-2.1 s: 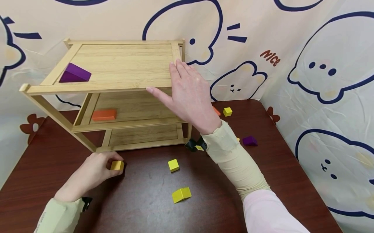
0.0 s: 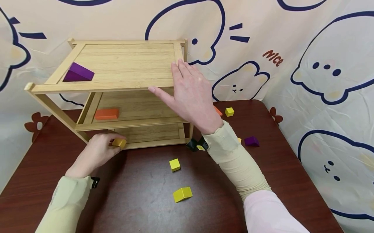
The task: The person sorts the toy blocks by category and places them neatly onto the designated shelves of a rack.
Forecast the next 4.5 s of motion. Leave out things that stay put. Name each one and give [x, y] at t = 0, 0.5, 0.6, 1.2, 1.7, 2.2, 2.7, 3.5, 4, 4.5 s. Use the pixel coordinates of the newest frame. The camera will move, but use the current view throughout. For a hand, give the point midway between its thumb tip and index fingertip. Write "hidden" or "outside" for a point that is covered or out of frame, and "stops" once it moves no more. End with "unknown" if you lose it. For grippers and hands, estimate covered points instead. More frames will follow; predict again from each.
left hand: [118, 143] [120, 139] [120, 139] [120, 138] [120, 137] [120, 138] [119, 138] [118, 139] [112, 141] [78, 109]

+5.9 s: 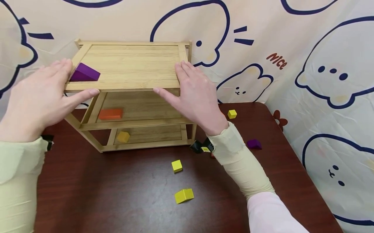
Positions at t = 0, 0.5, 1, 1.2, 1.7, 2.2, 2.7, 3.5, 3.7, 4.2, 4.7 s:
right hand: [163, 77] [170, 78] [173, 98] [172, 102] [169, 115] [164, 128] [163, 145] [172, 164] stops

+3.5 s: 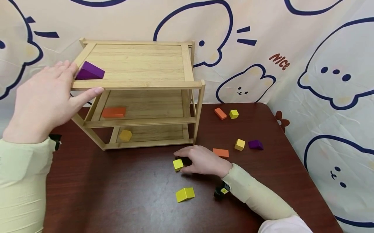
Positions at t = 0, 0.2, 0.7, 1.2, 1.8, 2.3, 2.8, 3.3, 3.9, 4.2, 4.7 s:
lemon yellow cube: [178, 165] [178, 165] [177, 166] [178, 166] [176, 163] [171, 158] [168, 154] [160, 152] [154, 145] [153, 141] [146, 137]
right hand: [173, 163] [173, 165] [172, 166] [172, 166] [170, 164] [166, 159] [162, 155] [155, 154] [149, 147] [147, 143] [141, 137]

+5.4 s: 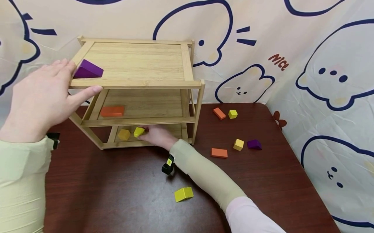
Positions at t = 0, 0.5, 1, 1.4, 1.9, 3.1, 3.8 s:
right hand: [134, 133] [133, 133] [133, 134] [133, 136] [133, 137] [140, 129] [147, 135]

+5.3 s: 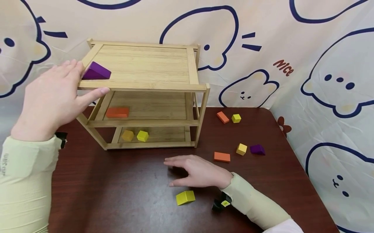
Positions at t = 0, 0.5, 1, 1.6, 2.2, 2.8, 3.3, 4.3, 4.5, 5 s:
yellow triangular block: [185, 197] [185, 197] [185, 198] [185, 198] [183, 195] [181, 178] [182, 163] [182, 152] [181, 149] [177, 142]
right hand: [163, 174] [171, 195] [178, 201] [178, 202] [177, 197] [174, 180] [175, 164] [176, 153] [174, 150] [170, 143]

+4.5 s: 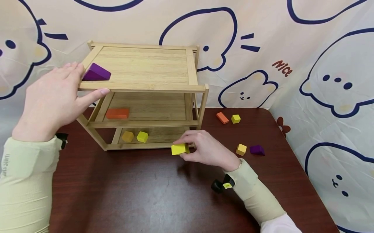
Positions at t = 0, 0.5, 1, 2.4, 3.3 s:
yellow triangular block: [181, 149] [176, 143] [173, 136] [146, 86] [121, 54]
right hand: [174, 150] [170, 144] [167, 137] [138, 84] [115, 57]

